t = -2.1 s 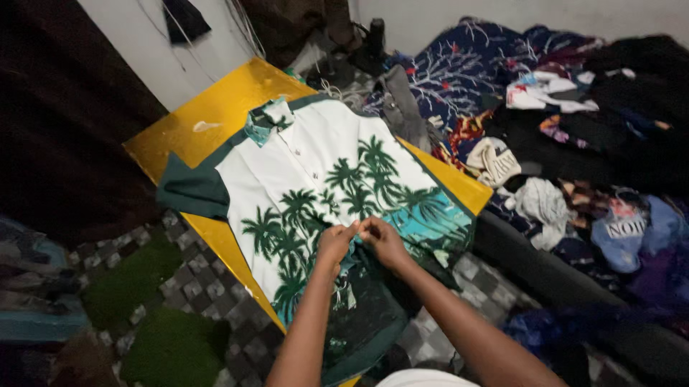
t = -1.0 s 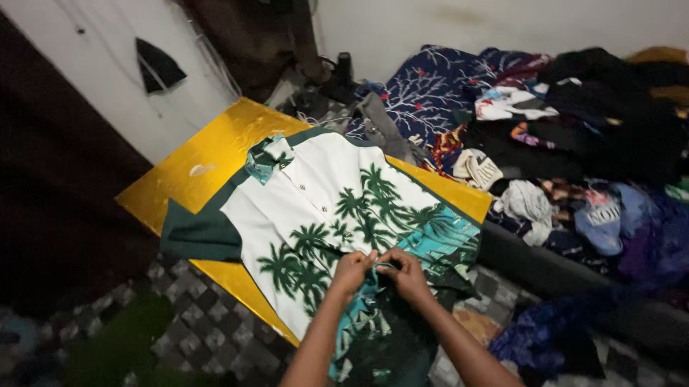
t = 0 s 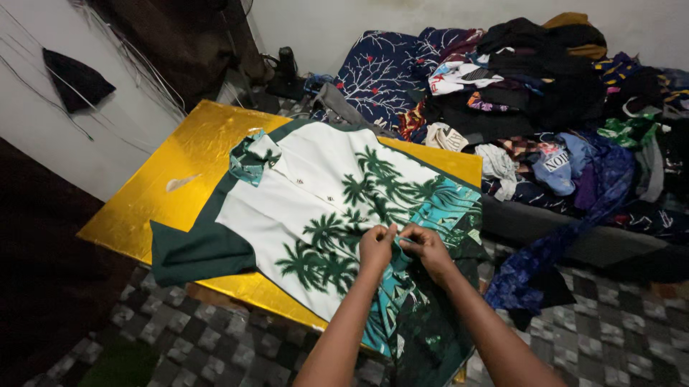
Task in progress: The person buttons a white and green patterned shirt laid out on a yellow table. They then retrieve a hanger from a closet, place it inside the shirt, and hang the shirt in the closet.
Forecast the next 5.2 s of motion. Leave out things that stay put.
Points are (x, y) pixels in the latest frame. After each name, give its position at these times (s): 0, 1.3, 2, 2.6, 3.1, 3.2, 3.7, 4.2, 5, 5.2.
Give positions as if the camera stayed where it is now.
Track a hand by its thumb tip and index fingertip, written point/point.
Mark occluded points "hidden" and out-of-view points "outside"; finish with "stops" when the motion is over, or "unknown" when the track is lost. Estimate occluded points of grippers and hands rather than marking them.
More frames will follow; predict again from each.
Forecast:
white and green palm-print shirt: (347, 220) (348, 209) (343, 204) (345, 206) (336, 203) (334, 205) (338, 211) (346, 216) stops
left hand: (395, 225)/(388, 241) (392, 221)/(389, 212) (397, 223)/(394, 225) (391, 221)/(393, 219) (374, 213)/(377, 212) (375, 214)/(376, 215) (382, 223)/(383, 226) (393, 230)/(396, 233) (358, 222)/(359, 212) (361, 220)/(365, 211)
right hand: (401, 244)/(403, 242) (406, 241)/(408, 237) (405, 233)/(406, 229) (404, 239)/(406, 234) (394, 236)/(396, 232) (392, 234)/(395, 232) (390, 233)/(395, 233) (404, 237)/(411, 236) (461, 232)/(473, 220) (405, 228)/(403, 214)

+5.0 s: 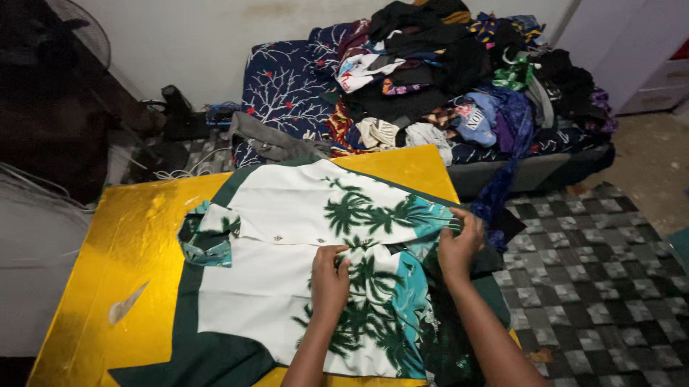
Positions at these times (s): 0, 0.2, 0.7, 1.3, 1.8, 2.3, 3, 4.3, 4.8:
white and green palm-print shirt: (334, 258) (332, 259) (309, 260) (301, 261) (300, 262) (324, 256) (331, 262) (295, 269) (306, 272)
left hand: (348, 259)/(345, 248) (349, 256)/(350, 246) (336, 255)/(334, 243) (320, 247)/(322, 245) (316, 241)/(316, 238) (339, 227)/(337, 228) (342, 227)/(340, 231) (311, 243)/(313, 250) (302, 233)/(307, 222)
right hand: (445, 226)/(451, 212) (395, 245)/(389, 233) (351, 256)/(353, 255) (339, 247)/(342, 249) (334, 249)/(341, 247) (352, 238)/(362, 236) (348, 242)/(356, 236) (317, 256)/(321, 255) (343, 272)/(349, 265)

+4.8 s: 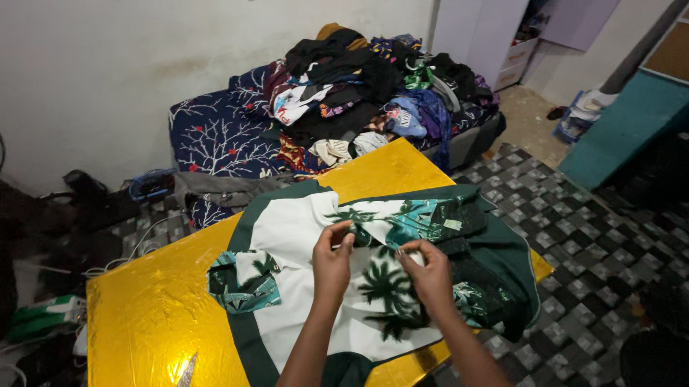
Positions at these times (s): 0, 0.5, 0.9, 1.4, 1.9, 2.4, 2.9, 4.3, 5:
white and green palm-print shirt: (366, 271) (371, 269) (378, 266) (380, 263) (366, 266) (365, 281) (363, 288) (362, 272) (359, 290)
left hand: (351, 237)/(349, 226) (362, 246)/(357, 224) (353, 243)/(351, 240) (343, 236)/(340, 235) (321, 247)/(320, 248) (318, 261)/(319, 263) (317, 265)/(316, 265) (305, 258)/(301, 254) (294, 265)/(293, 266)
right hand: (398, 257)/(399, 249) (386, 236)/(382, 229) (396, 223)/(390, 217) (352, 232)/(348, 225) (333, 245)/(333, 240) (328, 259)/(325, 254) (329, 268)/(331, 263) (328, 255)/(317, 237) (300, 263)/(303, 260)

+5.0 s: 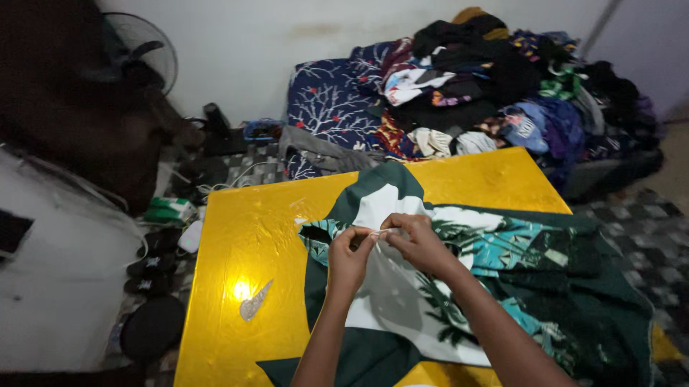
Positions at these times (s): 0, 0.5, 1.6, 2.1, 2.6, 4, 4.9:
white and green palm-print shirt: (431, 282) (428, 287) (445, 271) (450, 264) (455, 273) (469, 287) (464, 283)
left hand: (376, 235)/(374, 235) (375, 244)/(377, 241) (389, 233)/(386, 220) (376, 252)/(371, 240) (360, 243)/(360, 232) (384, 264)/(381, 265) (385, 262)/(383, 256)
right hand: (383, 235)/(386, 234) (382, 244)/(385, 243) (399, 234)/(402, 233) (411, 219)/(412, 222) (403, 241)/(395, 225) (397, 254)/(400, 250) (393, 258)/(392, 256)

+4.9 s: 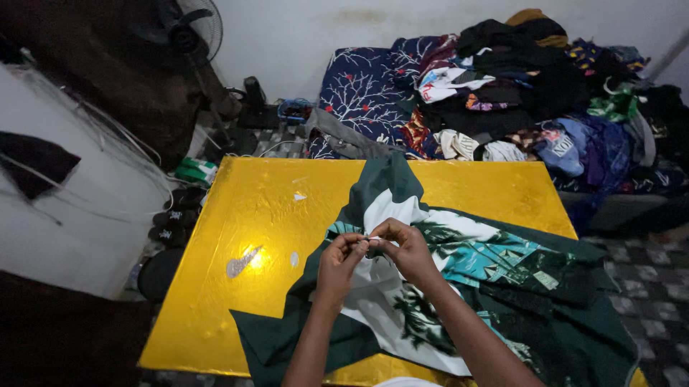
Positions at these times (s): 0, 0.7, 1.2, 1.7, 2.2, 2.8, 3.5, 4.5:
white and green palm-print shirt: (436, 279) (433, 281) (426, 286) (430, 276) (458, 292) (465, 299) (452, 337) outside
left hand: (364, 244)/(364, 240) (347, 241)/(353, 243) (300, 218)/(303, 212) (259, 238)/(252, 230) (390, 291)/(382, 279) (436, 329)/(428, 299) (410, 359)/(412, 342) outside
right hand: (373, 242)/(373, 241) (359, 244)/(358, 240) (451, 209)/(453, 209) (411, 164)/(424, 135) (461, 303)/(452, 291) (543, 270)/(548, 252) outside unknown

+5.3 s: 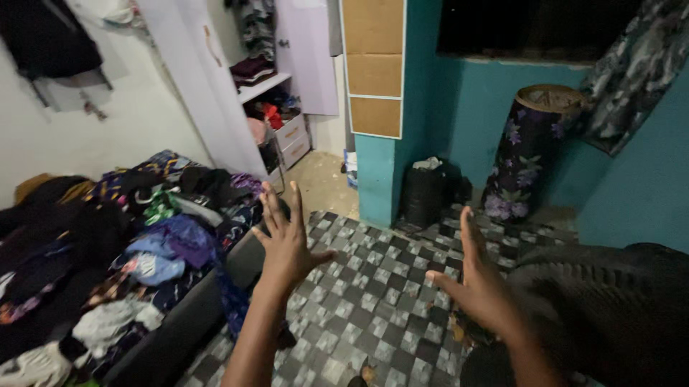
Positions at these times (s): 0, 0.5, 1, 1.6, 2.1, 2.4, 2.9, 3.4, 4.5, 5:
left hand: (336, 259)/(292, 184) (319, 159)/(292, 101) (311, 112)/(293, 65) (302, 60)/(286, 24) (283, 45)/(269, 13) (273, 32)/(259, 3) (267, 30)/(250, 6) (254, 26)/(239, 3) (239, 8)/outside (228, 11)/outside
right hand: (429, 267)/(471, 201) (395, 142)/(428, 104) (370, 98)/(389, 63) (342, 56)/(350, 30) (321, 37)/(325, 13) (308, 24)/(312, 5) (291, 14)/outside outside outside outside

